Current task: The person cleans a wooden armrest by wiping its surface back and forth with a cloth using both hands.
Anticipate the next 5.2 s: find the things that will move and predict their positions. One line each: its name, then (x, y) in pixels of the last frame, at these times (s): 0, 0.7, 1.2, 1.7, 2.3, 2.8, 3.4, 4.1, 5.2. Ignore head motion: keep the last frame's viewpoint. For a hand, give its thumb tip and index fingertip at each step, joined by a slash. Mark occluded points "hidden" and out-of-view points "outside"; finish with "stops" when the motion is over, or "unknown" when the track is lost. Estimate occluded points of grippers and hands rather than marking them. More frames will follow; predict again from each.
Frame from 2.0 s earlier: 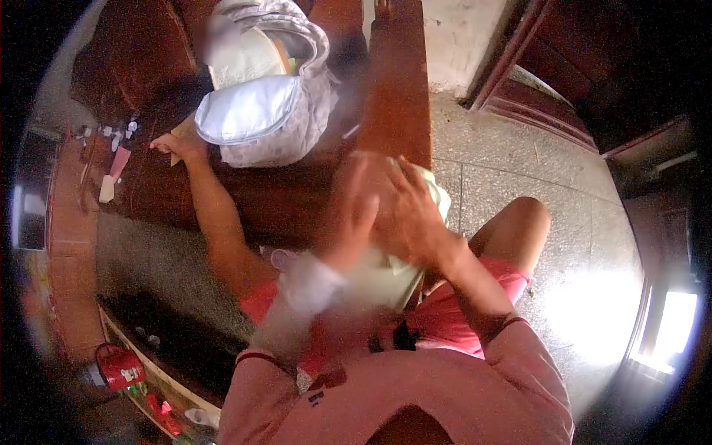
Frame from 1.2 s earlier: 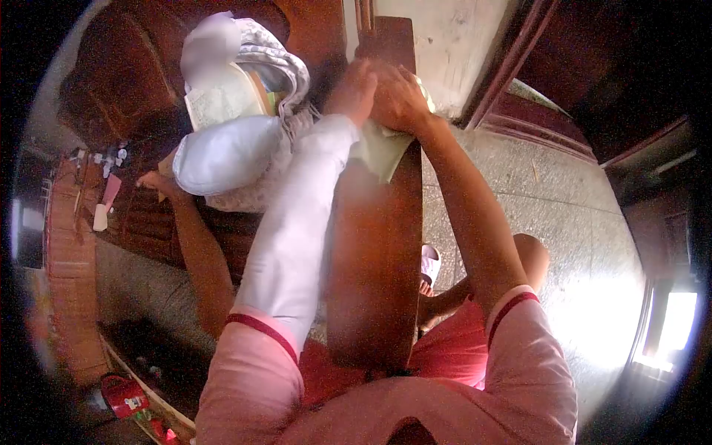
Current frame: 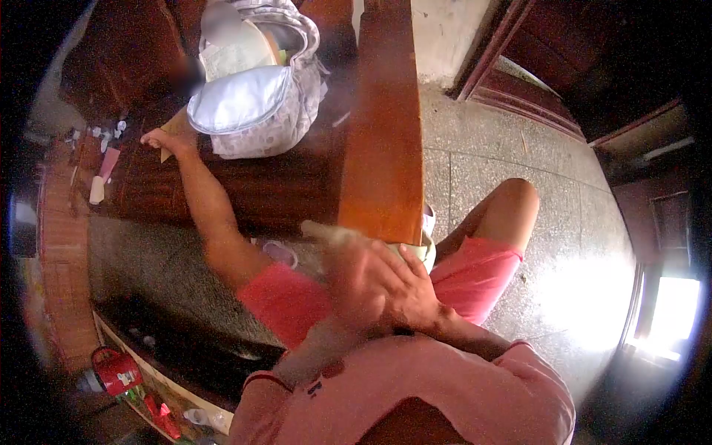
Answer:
light green cloth: (395, 250) (390, 152) (404, 81) (396, 153) (389, 247) (380, 236) (389, 110) (384, 83) (359, 263)
left hand: (382, 292)/(365, 245) (415, 99)/(408, 70) (420, 41)/(404, 22) (410, 98)/(409, 93) (375, 271)/(362, 249) (350, 207)/(342, 176) (379, 88)/(369, 64) (375, 71)/(364, 52) (325, 266)/(322, 250)
right hand: (380, 293)/(370, 260) (397, 112)/(393, 81) (405, 49)/(403, 37) (411, 110)/(410, 93) (382, 285)/(363, 256) (367, 192)/(349, 155) (384, 91)/(376, 59) (381, 70)/(381, 49) (406, 237)/(402, 227)

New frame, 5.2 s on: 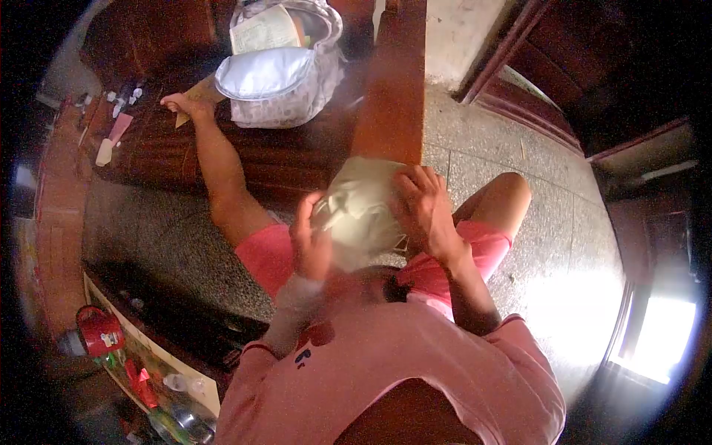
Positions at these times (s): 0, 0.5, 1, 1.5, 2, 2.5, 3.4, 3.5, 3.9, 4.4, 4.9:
light green cloth: (362, 211) (375, 195) (376, 192) (420, 167) (430, 106) (337, 90) (351, 102) (347, 69) (397, 0) (388, 137) (392, 105)
left hand: (331, 209)/(330, 196) (242, 186)/(253, 179) (252, 165)/(235, 135) (291, 154)/(280, 135) (332, 130)/(341, 123) (267, 60)/(278, 54) outside outside outside (276, 113)/(277, 103) (377, 120)/(378, 89)
right hand: (405, 194)/(402, 184) (486, 151)/(474, 143) (483, 141)/(474, 120) (552, 128)/(531, 105) (523, 92)/(494, 67) (442, 71)/(428, 48) (444, 46)/(432, 40) (474, 19)/(463, 16) (564, 34)/(551, 23) (500, 119)/(496, 117) (403, 128)/(391, 99)

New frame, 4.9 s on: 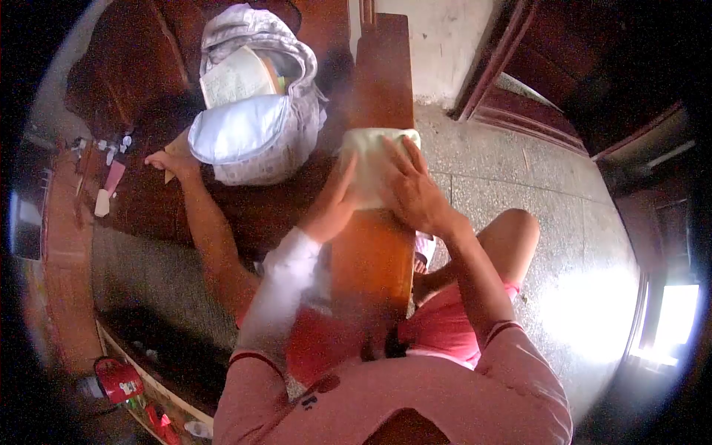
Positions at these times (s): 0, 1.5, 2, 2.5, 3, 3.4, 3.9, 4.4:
light green cloth: (376, 167) (365, 213) (367, 219) (299, 204) (376, 202) (380, 114) (390, 50) (389, 87)
left hand: (361, 188)/(357, 149) (351, 270)/(343, 230) (358, 283)/(341, 245) (315, 262)/(272, 219) (370, 227)/(372, 200) (370, 134)/(370, 99) (366, 62)/(359, 38) (355, 101)/(353, 78)
right hand: (391, 192)/(375, 159) (378, 251)/(367, 216) (382, 247)/(377, 224) (366, 215)/(357, 200) (386, 225)/(380, 181) (383, 131)/(378, 100) (377, 60)/(372, 41) (371, 102)/(371, 79)

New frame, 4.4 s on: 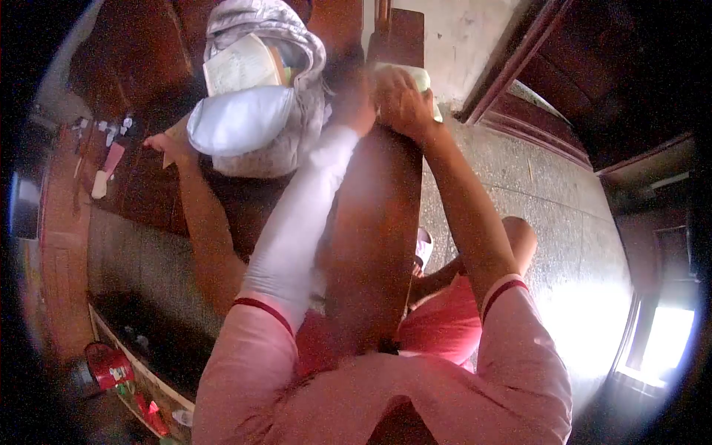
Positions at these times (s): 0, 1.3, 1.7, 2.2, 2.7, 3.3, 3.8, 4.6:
light green cloth: (400, 87) (399, 169) (403, 76) (405, 93) (384, 272) (366, 283) (380, 152) (379, 107)
left hand: (363, 99)/(363, 75) (381, 163)/(397, 128) (405, 68)/(399, 48) (407, 88)/(405, 66) (380, 287)/(388, 253) (344, 291)/(345, 254) (372, 147)/(362, 110) (358, 101)/(357, 90)
right hand: (380, 102)/(382, 77) (395, 182)/(400, 142) (403, 78)/(403, 64) (410, 90)/(408, 78) (389, 294)/(410, 256) (377, 295)/(375, 263) (383, 144)/(373, 108) (363, 92)/(367, 88)

